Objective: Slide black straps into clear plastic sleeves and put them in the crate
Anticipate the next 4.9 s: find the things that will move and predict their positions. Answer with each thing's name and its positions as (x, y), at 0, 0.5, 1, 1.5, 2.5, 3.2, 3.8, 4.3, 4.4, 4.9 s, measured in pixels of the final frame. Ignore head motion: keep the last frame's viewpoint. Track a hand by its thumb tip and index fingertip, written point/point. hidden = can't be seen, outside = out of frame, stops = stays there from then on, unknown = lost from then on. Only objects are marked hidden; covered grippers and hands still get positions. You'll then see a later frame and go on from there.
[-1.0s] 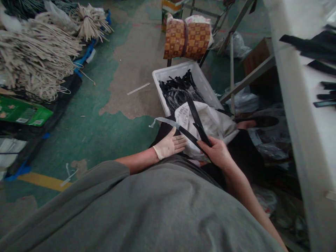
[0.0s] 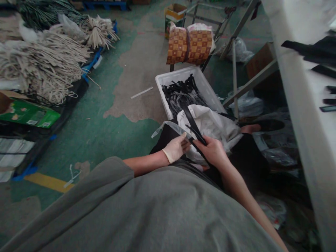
bunch of black straps: (195, 127) (196, 134) (198, 131) (214, 140) (223, 143) (217, 149) (205, 142) (218, 148) (213, 144) (240, 134)
black strap: (190, 139) (190, 141) (194, 142) (198, 145) (203, 148) (198, 150) (188, 140) (194, 145) (190, 142) (190, 142)
clear plastic sleeve: (172, 125) (175, 125) (178, 125) (176, 125) (183, 130) (179, 130) (182, 133) stops
left hand: (184, 131)/(186, 135) (185, 129)/(186, 133) (190, 132)/(191, 136) (183, 127)/(186, 129) (196, 136)/(196, 140) (190, 139)/(193, 147) (196, 143)/(193, 146) (197, 145)/(189, 146) (201, 148)/(193, 149) (200, 149)/(196, 149)
right hand: (197, 142)/(199, 147) (196, 146)/(197, 151) (199, 149)/(203, 155) (214, 159)/(214, 162) (218, 160)/(219, 162) (218, 166)/(217, 168) (210, 159)/(212, 162) (220, 164)/(223, 168) (215, 160)/(217, 164) (224, 150)/(218, 146)

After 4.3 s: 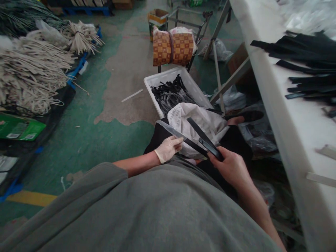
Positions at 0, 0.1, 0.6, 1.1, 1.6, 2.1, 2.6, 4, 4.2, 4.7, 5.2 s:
bunch of black straps: (205, 139) (200, 135) (221, 123) (210, 131) (248, 120) (259, 110) (268, 115) hidden (247, 118) (253, 156) (226, 136)
black strap: (184, 139) (180, 137) (180, 136) (188, 148) (184, 162) (190, 167) (204, 162) (200, 88) (201, 98) hidden hidden
clear plastic sleeve: (170, 130) (171, 131) (171, 131) (185, 146) (184, 162) (190, 167) (202, 165) (200, 88) (198, 97) hidden hidden
left hand: (185, 138)/(179, 140) (189, 141)/(182, 142) (188, 141)/(185, 142) (180, 132)/(187, 136) (183, 118)/(185, 116) (205, 142)/(206, 142) (211, 154)/(214, 154) (181, 69)/(179, 75) (194, 104)/(192, 107) (201, 130)/(200, 131) (206, 122)/(201, 122)
right hand: (207, 153)/(211, 157) (203, 150)/(205, 153) (209, 139)/(204, 137) (205, 149)/(205, 150) (236, 132)/(222, 128) (242, 116)/(229, 115) (246, 122)/(239, 124) unknown

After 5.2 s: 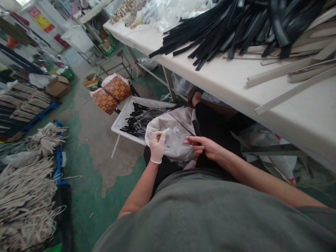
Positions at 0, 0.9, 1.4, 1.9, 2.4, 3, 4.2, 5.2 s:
bunch of black straps: (188, 130) (173, 122) (171, 114) (171, 113) (176, 144) (173, 151) (166, 149) (164, 150)
black strap: hidden hidden hidden hidden (160, 154) (159, 159) (158, 157) (153, 156)
clear plastic sleeve: (166, 132) (175, 142) (170, 140) (158, 141) (127, 164) (136, 164) (139, 161) (143, 159)
left hand: (165, 133)/(164, 135) (175, 144)/(176, 144) (177, 158)/(176, 156) (145, 151)/(148, 153) (130, 155)/(132, 157) (138, 158)/(141, 159) (147, 155)/(152, 155) (156, 153)/(161, 152)
right hand: (189, 137)/(188, 138) (169, 131)/(172, 129) (166, 124)/(168, 122) (163, 120)/(165, 124) (170, 155)/(173, 154) (169, 159)/(172, 157) (162, 157)/(172, 159) (165, 155)/(174, 159)

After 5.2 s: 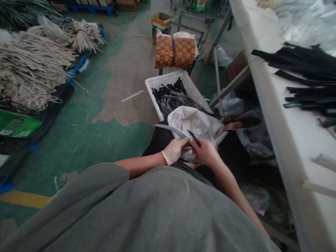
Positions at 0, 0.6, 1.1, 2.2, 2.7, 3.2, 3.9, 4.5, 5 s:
bunch of black straps: (194, 139) (209, 147) (247, 164) (248, 133) (272, 143) (270, 121) (247, 165) (233, 153) (211, 142)
black strap: (181, 134) (188, 141) (187, 149) (211, 156) (194, 162) (211, 101) hidden hidden hidden
clear plastic sleeve: (171, 129) (171, 129) (185, 147) (209, 162) (194, 162) (211, 101) hidden hidden hidden
clear plastic sleeve: hidden hidden hidden hidden hidden hidden hidden (208, 141) (203, 154)
left hand: (188, 135)/(189, 138) (185, 136)/(191, 137) (156, 117)/(163, 118) (224, 144)/(224, 147) (190, 132)/(187, 136) unknown
right hand: (192, 142)/(195, 151) (202, 145)/(195, 138) (219, 164)/(215, 164) (236, 132)/(224, 130) (259, 139)/(253, 143) (265, 120)/(259, 122) (238, 158)/(228, 156) (223, 151)/(215, 153) (201, 145)/(206, 153)

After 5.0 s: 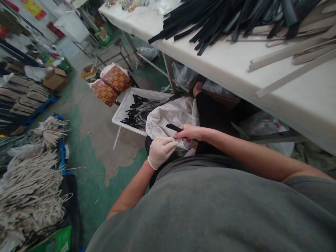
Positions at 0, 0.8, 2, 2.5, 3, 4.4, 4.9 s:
bunch of black straps: (175, 128) (168, 119) (175, 137) (168, 137) (162, 137) (175, 126) (171, 133)
black strap: hidden hidden hidden (165, 144) (161, 143) (161, 138) (160, 138)
clear plastic sleeve: (179, 142) (176, 137) (161, 142) (152, 147) (145, 148) (137, 151) (140, 148)
left hand: (175, 146)/(177, 144) (182, 144)/(184, 144) (153, 142)/(155, 143) (159, 143)/(160, 146) (156, 143)/(158, 144) (150, 141)/(152, 142) (149, 141)/(151, 142)
right hand: (171, 137)/(180, 139) (165, 127)/(168, 128) (169, 144)/(173, 146) (165, 140)/(169, 141) (164, 140)/(161, 138) (165, 137)/(160, 131) (173, 143)/(166, 137)

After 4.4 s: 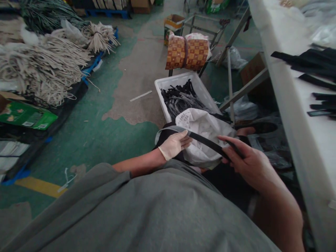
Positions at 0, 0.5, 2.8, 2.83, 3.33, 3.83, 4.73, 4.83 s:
bunch of black straps: (235, 148) (238, 153) (277, 151) (275, 152) (283, 129) (248, 167) (214, 164) (212, 166)
black strap: (205, 141) (209, 142) (195, 171) (195, 170) (219, 102) hidden hidden hidden
clear plastic sleeve: (171, 128) (175, 128) (197, 171) (197, 170) (219, 102) hidden hidden hidden
left hand: (189, 132)/(190, 135) (188, 131)/(190, 134) (199, 143)/(196, 147) (197, 140)/(194, 142) (200, 86)/(196, 89) (209, 136)/(204, 137) (216, 145)/(212, 144) (214, 148)/(210, 148)
right hand: (216, 146)/(211, 136) (231, 163)/(225, 150) (268, 152)/(263, 159) (265, 154)/(261, 161) (283, 127)/(272, 128) (245, 162)/(238, 158) (216, 148)/(203, 152) (215, 149)/(205, 156)

